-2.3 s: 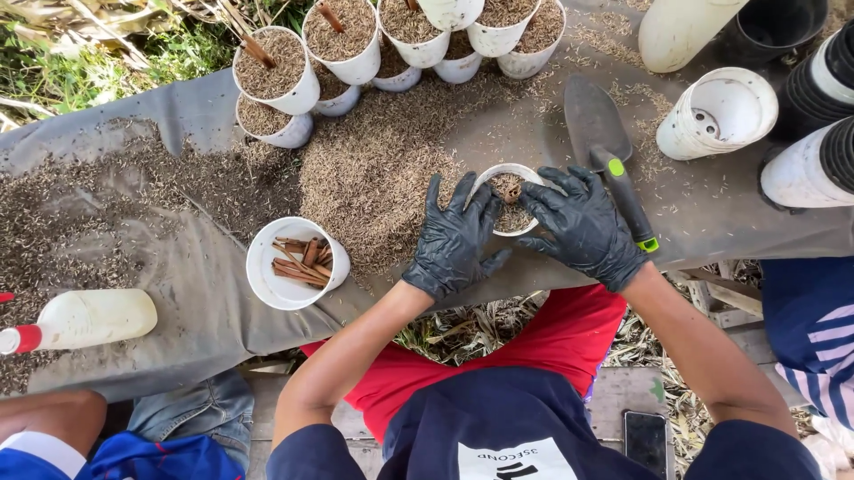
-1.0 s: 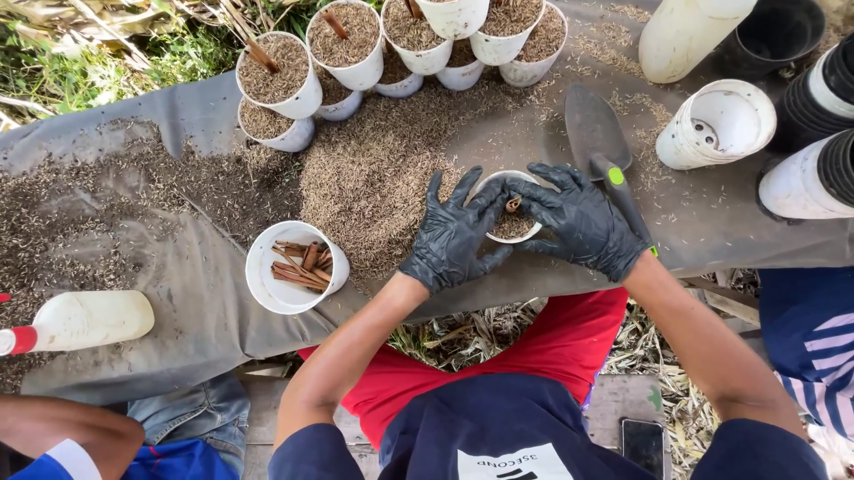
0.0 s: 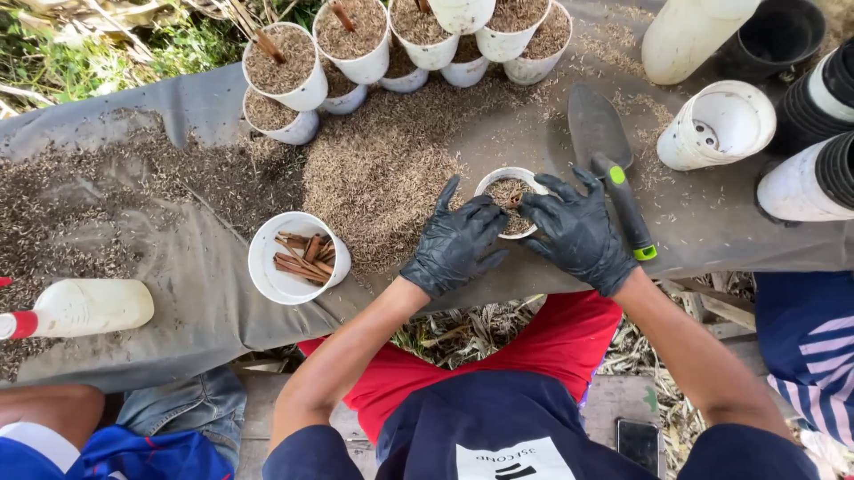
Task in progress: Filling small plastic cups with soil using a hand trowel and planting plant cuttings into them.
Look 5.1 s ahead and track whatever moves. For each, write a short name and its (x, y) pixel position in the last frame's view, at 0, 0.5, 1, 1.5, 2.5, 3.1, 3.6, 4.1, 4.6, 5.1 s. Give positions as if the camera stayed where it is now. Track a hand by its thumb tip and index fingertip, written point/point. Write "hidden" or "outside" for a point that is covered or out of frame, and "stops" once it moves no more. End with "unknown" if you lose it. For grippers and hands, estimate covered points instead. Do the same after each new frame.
left hand: (508, 252)/(510, 218) (502, 233)/(504, 223) (506, 234)/(498, 233) (506, 241)/(494, 216) (515, 252)/(500, 197) (513, 240)/(507, 186) (503, 236)/(500, 197) (506, 236)/(491, 221) (507, 236)/(499, 220) (508, 244)/(506, 213)
right hand: (516, 241)/(527, 212) (506, 240)/(518, 223) (509, 237)/(525, 226) (515, 241)/(527, 220) (522, 241)/(527, 205) (521, 239)/(519, 193) (519, 238)/(524, 197) (520, 227)/(532, 205) (513, 238)/(528, 216) (509, 236)/(522, 216)

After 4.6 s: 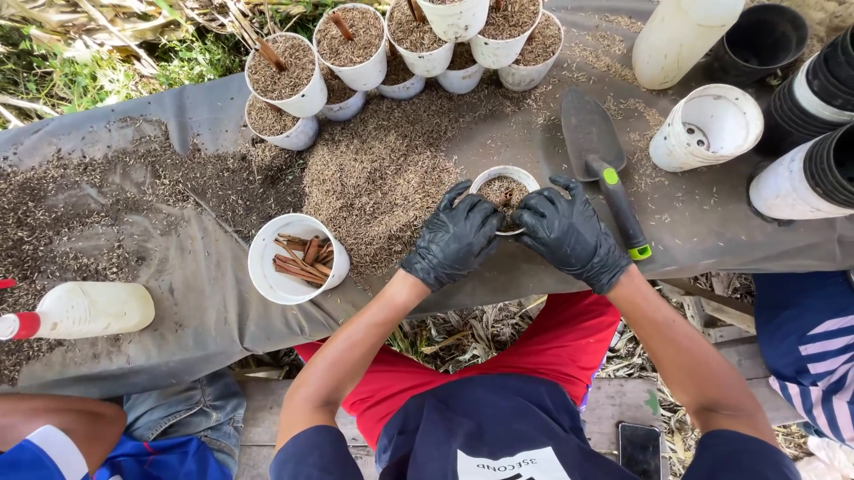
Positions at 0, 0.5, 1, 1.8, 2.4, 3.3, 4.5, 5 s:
hand trowel with black and green handle: (604, 167) (604, 167) (603, 168) (533, 156) (491, 169) (589, 162) (595, 157) (587, 156)
white plastic cup with soil and a cutting: (504, 200) (504, 199) (504, 205) (500, 241) (500, 241) (489, 210) stops
left hand: (503, 239)/(495, 224) (504, 247)/(502, 216) (504, 241)/(476, 186) (473, 262)/(424, 202) (449, 223)/(406, 165) (512, 238)/(454, 189) (508, 236)/(469, 178) (506, 234)/(465, 174)
right hand: (509, 241)/(523, 220) (505, 240)/(518, 219) (589, 206)/(593, 184) (557, 166)/(552, 152) (513, 180)/(504, 155) (622, 172)/(612, 143) (633, 154)/(620, 132) (626, 154)/(609, 133)

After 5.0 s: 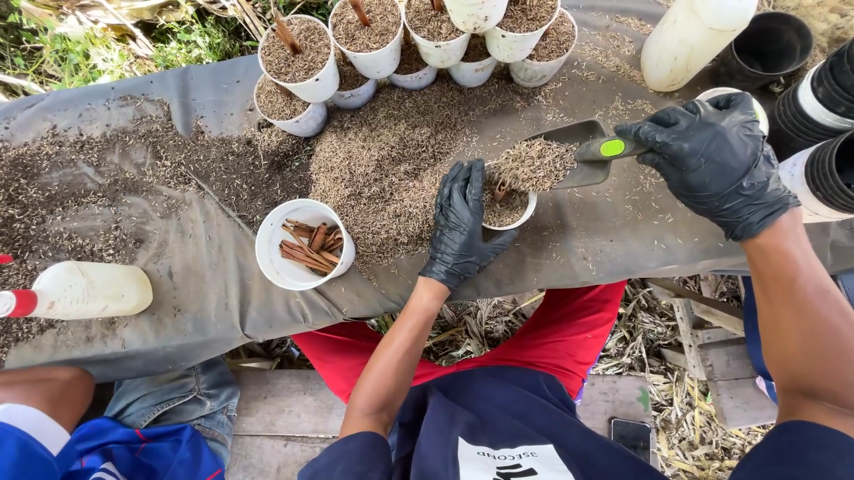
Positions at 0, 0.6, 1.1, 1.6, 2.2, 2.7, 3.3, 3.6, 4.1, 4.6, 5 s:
hand trowel with black and green handle: (598, 151) (597, 147) (601, 147) (613, 147) (608, 145) (596, 148) (585, 163) (592, 165) (604, 170) (603, 159) (488, 179)
white plastic cup with soil and a cutting: (502, 197) (505, 195) (509, 195) (510, 196) (510, 196) (510, 197) (504, 196) (502, 197) (505, 202) (499, 218) (498, 257)
left hand: (515, 225)/(478, 164) (509, 230)/(477, 162) (517, 228)/(480, 163) (521, 230)/(487, 160) (522, 230)/(487, 159) (530, 225)/(479, 157) (525, 222)/(471, 159) (523, 221)/(470, 160) (527, 227)/(482, 163) (518, 249)/(474, 182) (517, 296)/(479, 225)
right hand: (638, 149)/(622, 128) (634, 140)/(621, 122) (636, 140)/(626, 122) (653, 144)/(643, 122) (646, 130)/(636, 120) (636, 128)/(616, 117) (639, 156)/(607, 147) (646, 158)/(609, 146) (646, 167)/(627, 153) (638, 166)/(639, 152) (516, 184)/(518, 176)

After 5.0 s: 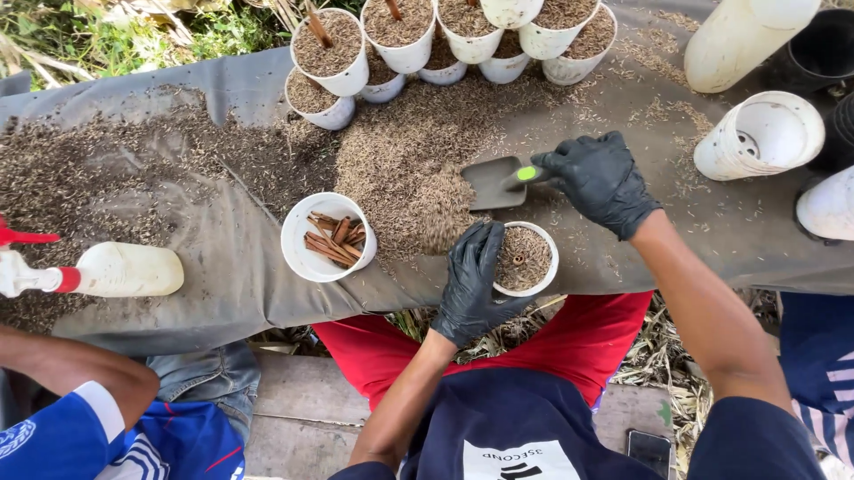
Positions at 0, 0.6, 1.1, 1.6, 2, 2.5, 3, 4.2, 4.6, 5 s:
hand trowel with black and green handle: (515, 179) (617, 150) (622, 165) (624, 166) (637, 167) (496, 191) (605, 160) (622, 174) (616, 172) (624, 166)
white plastic cup with soil and a cutting: (522, 259) (515, 208) (516, 202) (513, 199) (502, 210) (509, 271) (511, 212) (516, 196) stops
left hand: (538, 300)/(504, 226) (535, 237)/(490, 184) (530, 229)/(488, 169) (531, 226)/(492, 165) (529, 241)/(478, 177) (534, 300)/(497, 234) (525, 243)/(493, 192) (529, 222)/(481, 166) (535, 222)/(475, 162) (534, 232)/(477, 166)
right hand: (544, 185)/(547, 177) (649, 161)/(644, 135) (659, 168)/(654, 149) (673, 166)/(654, 155) (673, 181)/(671, 160) (525, 200)/(527, 185) (635, 174)/(632, 149) (661, 181)/(652, 166) (653, 166)/(656, 168) (664, 180)/(662, 158)

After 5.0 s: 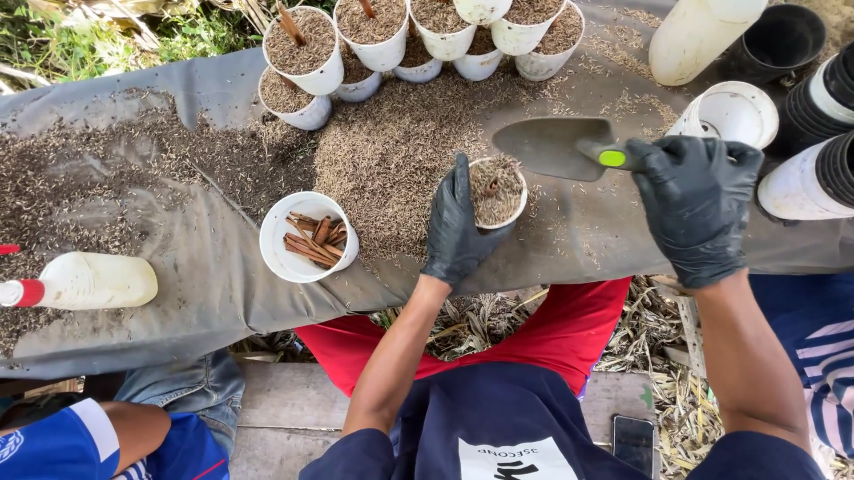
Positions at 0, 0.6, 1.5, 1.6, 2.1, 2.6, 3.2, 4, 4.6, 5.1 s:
hand trowel with black and green handle: (598, 155) (492, 207) (584, 152) (583, 156) (582, 167) (585, 167) (580, 160) (567, 166) (528, 134) (573, 148)
white plastic cup with soil and a cutting: (491, 193) (489, 296) (489, 186) (485, 186) (484, 185) (482, 183) (483, 183) (489, 195) (494, 216) (503, 217)
left hand: (514, 224)/(456, 160) (512, 323)/(459, 257) (512, 211)/(458, 155) (508, 213)/(460, 155) (502, 210)/(460, 152) (506, 206)/(457, 147) (509, 203)/(456, 144) (513, 223)/(474, 155) (516, 242)/(479, 178) (521, 246)/(490, 183)
right hand: (635, 168)/(633, 146) (522, 217)/(515, 199) (612, 172)/(612, 143) (614, 175)/(612, 147) (612, 183)/(610, 159) (617, 182)/(616, 156) (613, 173)/(612, 150) (590, 189)/(596, 166) (556, 142)/(565, 145) (598, 178)/(600, 150)

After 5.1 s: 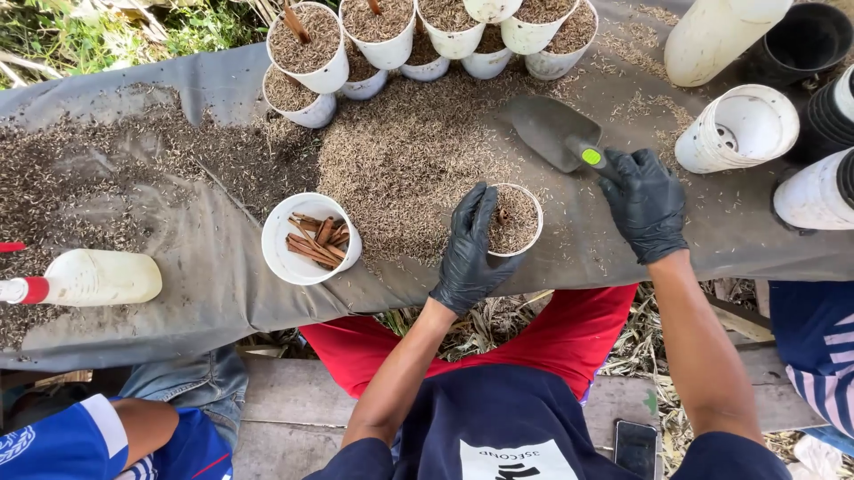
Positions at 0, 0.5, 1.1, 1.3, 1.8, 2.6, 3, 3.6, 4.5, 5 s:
left hand: (525, 251)/(494, 186) (520, 259)/(500, 192) (516, 256)/(500, 185) (514, 257)/(503, 189) (503, 269)/(499, 218) (503, 274)/(508, 229) (503, 271)/(498, 214) (513, 257)/(506, 194) (504, 254)/(498, 198) (505, 244)/(496, 189)
right hand: (606, 181)/(610, 153) (513, 249)/(523, 187) (513, 254)/(508, 190) (515, 254)/(507, 192) (509, 271)/(509, 219) (513, 264)/(504, 232) (514, 259)/(510, 216) (508, 261)/(505, 197) (509, 252)/(512, 199) (507, 254)/(505, 196)

